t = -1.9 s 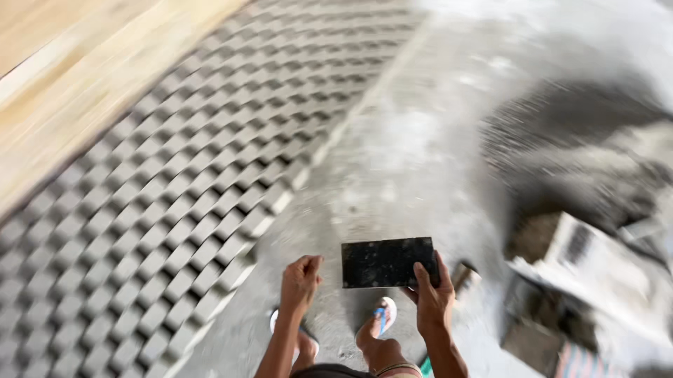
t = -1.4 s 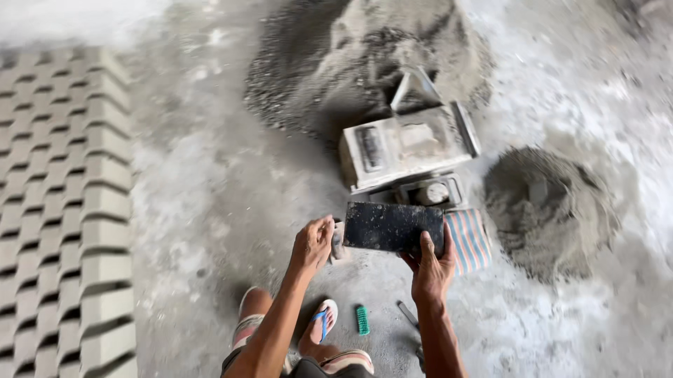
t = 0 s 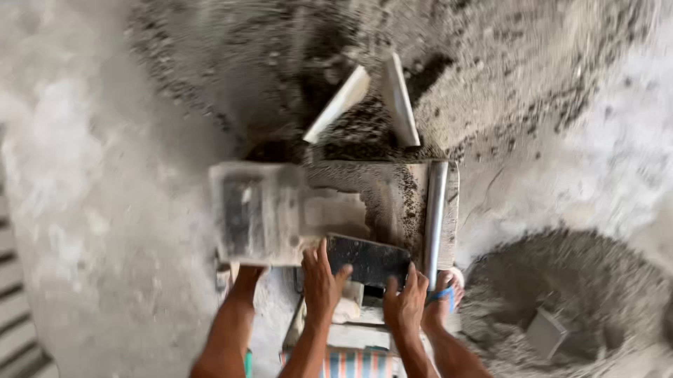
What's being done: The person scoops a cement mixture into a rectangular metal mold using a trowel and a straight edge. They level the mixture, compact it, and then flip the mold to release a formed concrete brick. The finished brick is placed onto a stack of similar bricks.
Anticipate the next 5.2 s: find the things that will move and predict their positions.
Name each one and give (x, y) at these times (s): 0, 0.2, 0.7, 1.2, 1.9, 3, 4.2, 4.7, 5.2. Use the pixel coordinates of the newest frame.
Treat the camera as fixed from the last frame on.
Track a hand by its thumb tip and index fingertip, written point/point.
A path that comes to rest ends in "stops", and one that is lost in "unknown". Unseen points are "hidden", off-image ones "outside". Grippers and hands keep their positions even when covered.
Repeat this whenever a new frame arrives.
black rectangular base plate: (368, 261) (372, 238) (348, 202) (347, 197) (349, 200) (349, 200) hidden hidden hidden
rectangular metal mold with handles: (357, 305) (357, 305) (357, 305) (357, 305) (348, 279) (343, 258) (356, 208) stops
narrow metal scraper with yellowish face: (338, 105) (338, 105) (338, 105) (338, 105) (338, 105) (338, 105) (331, 26) (284, 113) (318, 98)
narrow gray metal scraper: (400, 100) (400, 100) (400, 100) (400, 100) (400, 100) (400, 100) (455, 80) (416, 102) (405, 99)
left hand: (353, 269)/(323, 245) (362, 242)/(331, 217) (334, 212)/(299, 189) (334, 225)/(299, 201) (300, 287)/(302, 285) (249, 250)/(264, 259) (320, 32)/(317, 27) (279, 120)/(273, 117) (315, 116)/(315, 112)
right hand: (395, 285)/(413, 270) (392, 252)/(416, 239) (380, 212)/(391, 195) (371, 227)/(381, 211) (370, 310)/(371, 312) (418, 274)/(405, 266) (457, 84)/(465, 77) (415, 123)/(419, 118) (399, 111)/(400, 111)

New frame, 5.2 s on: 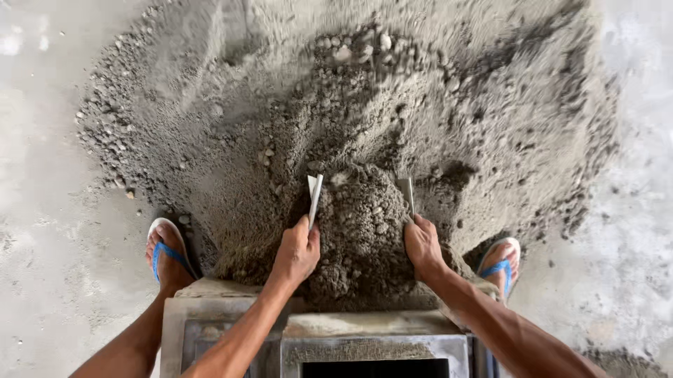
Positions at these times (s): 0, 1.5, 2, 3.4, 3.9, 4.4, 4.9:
narrow metal scraper with yellowish face: (312, 210) (362, 353) (318, 207) (332, 344) (377, 368) (318, 322) (321, 343)
narrow gray metal scraper: (411, 210) outside (392, 268) (418, 355) outside outside outside
left hand: (315, 238)/(312, 230) outside (310, 251)/(309, 223) outside outside outside outside
right hand: (414, 228)/(411, 226) outside (414, 302)/(401, 293) outside outside outside outside

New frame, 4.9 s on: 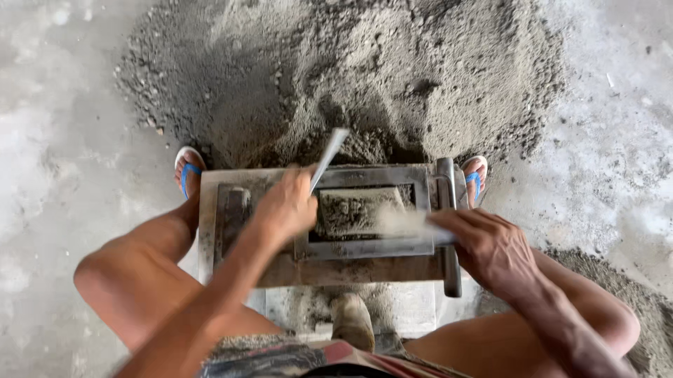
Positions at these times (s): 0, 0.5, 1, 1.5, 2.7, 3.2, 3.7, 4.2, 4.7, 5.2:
narrow metal scraper with yellowish face: (323, 168) (337, 125) (338, 136) (327, 133) stops
narrow gray metal scraper: (419, 225) (409, 156) (379, 138) (393, 136) stops
wooden press block with handle: hidden hidden hidden outside (318, 193) (391, 206) (392, 206) (365, 219) (350, 220) (351, 217)
steel pipe: (448, 226) (448, 226) (448, 226) (448, 226) (448, 226) (455, 232) (498, 260) (404, 281) (405, 285) (411, 253)
left hand: (312, 204)/(312, 176) (307, 130)/(320, 117) (338, 138)/(324, 121) (127, 259)/(115, 250) (357, 207)/(333, 176) (427, 234)/(411, 195) (431, 232)/(411, 197) (336, 262)/(329, 194) (328, 259)/(325, 198) (327, 259)/(325, 198)
right hand: (454, 243)/(432, 227) (444, 165)/(440, 171) (398, 140)/(393, 131) (101, 242)/(106, 237) (470, 210)/(466, 200) (447, 262)/(462, 266) (512, 242)/(484, 269) (388, 252)/(389, 276) (387, 243)/(379, 273) (397, 235)/(389, 259)

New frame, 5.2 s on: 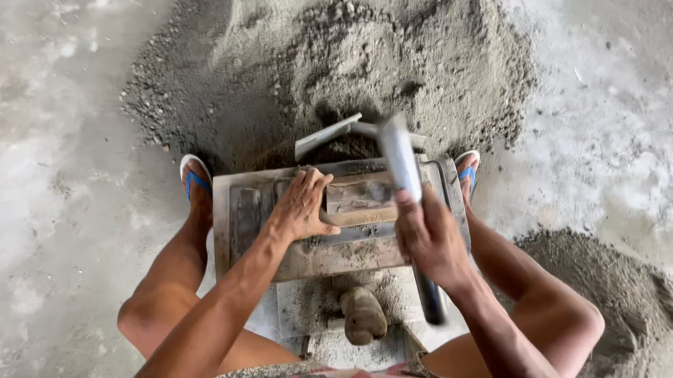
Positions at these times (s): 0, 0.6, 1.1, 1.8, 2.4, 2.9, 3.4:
wooden press block with handle: (355, 198) (368, 196) (364, 198) (367, 200) (370, 200) (205, 195) (152, 357)
steel pipe: (412, 220) (404, 246) (427, 199) (412, 274) (429, 224) stops
left hand: (336, 241)/(330, 185) (352, 235)/(338, 182) (338, 240)/(333, 186) (348, 240)/(331, 186) (386, 226)/(369, 189) (239, 208)/(221, 175) (183, 354)/(161, 339)
right hand: (399, 196)/(394, 223) (391, 211)/(388, 236) (430, 191)/(412, 202) (410, 244)/(394, 268) (462, 233)/(458, 224) (262, 196)/(235, 167) (177, 340)/(151, 326)

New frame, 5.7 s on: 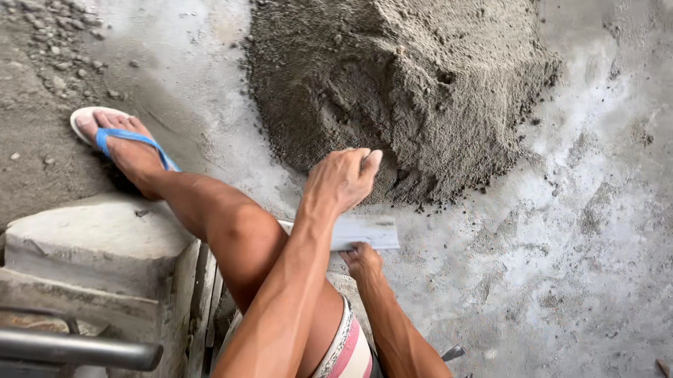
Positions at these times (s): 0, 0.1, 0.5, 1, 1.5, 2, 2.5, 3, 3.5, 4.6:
wide flat metal trowel plate: (363, 233) (369, 214) (392, 187) (201, 123) outside outside outside outside outside outside
left hand: (380, 159)/(372, 164) (379, 156)/(369, 157) (373, 138)/(367, 136) outside outside outside outside outside outside outside
right hand: (358, 251)/(357, 251) (358, 245)/(353, 243) (383, 203)/(398, 210) (219, 176)/(255, 172) outside outside outside outside outside outside

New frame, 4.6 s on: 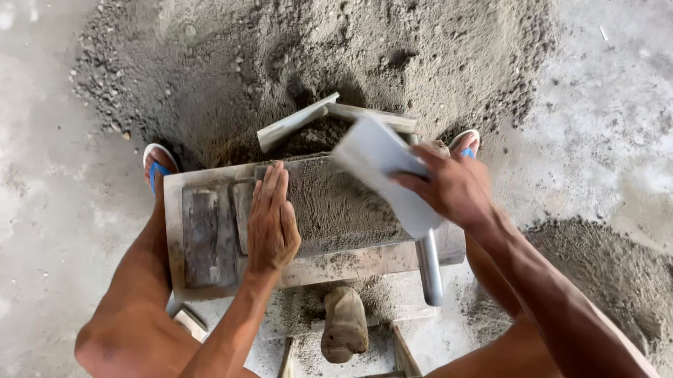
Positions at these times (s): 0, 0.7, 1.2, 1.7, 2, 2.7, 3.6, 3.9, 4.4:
wide flat metal trowel plate: (391, 176) outside outside outside (436, 270) (352, 206) (391, 158) (405, 183) outside
left hand: (288, 209)/(289, 177) outside outside (655, 292)/(650, 268) (295, 202)/(309, 171) (134, 214)/(158, 178) (269, 207)/(270, 175) (273, 204)/(279, 172) outside/(665, 313)
right hand: (391, 188)/(407, 163) outside outside outside (455, 276)/(460, 260) (348, 218)/(368, 195) (407, 163)/(422, 150) (419, 193)/(439, 193) outside

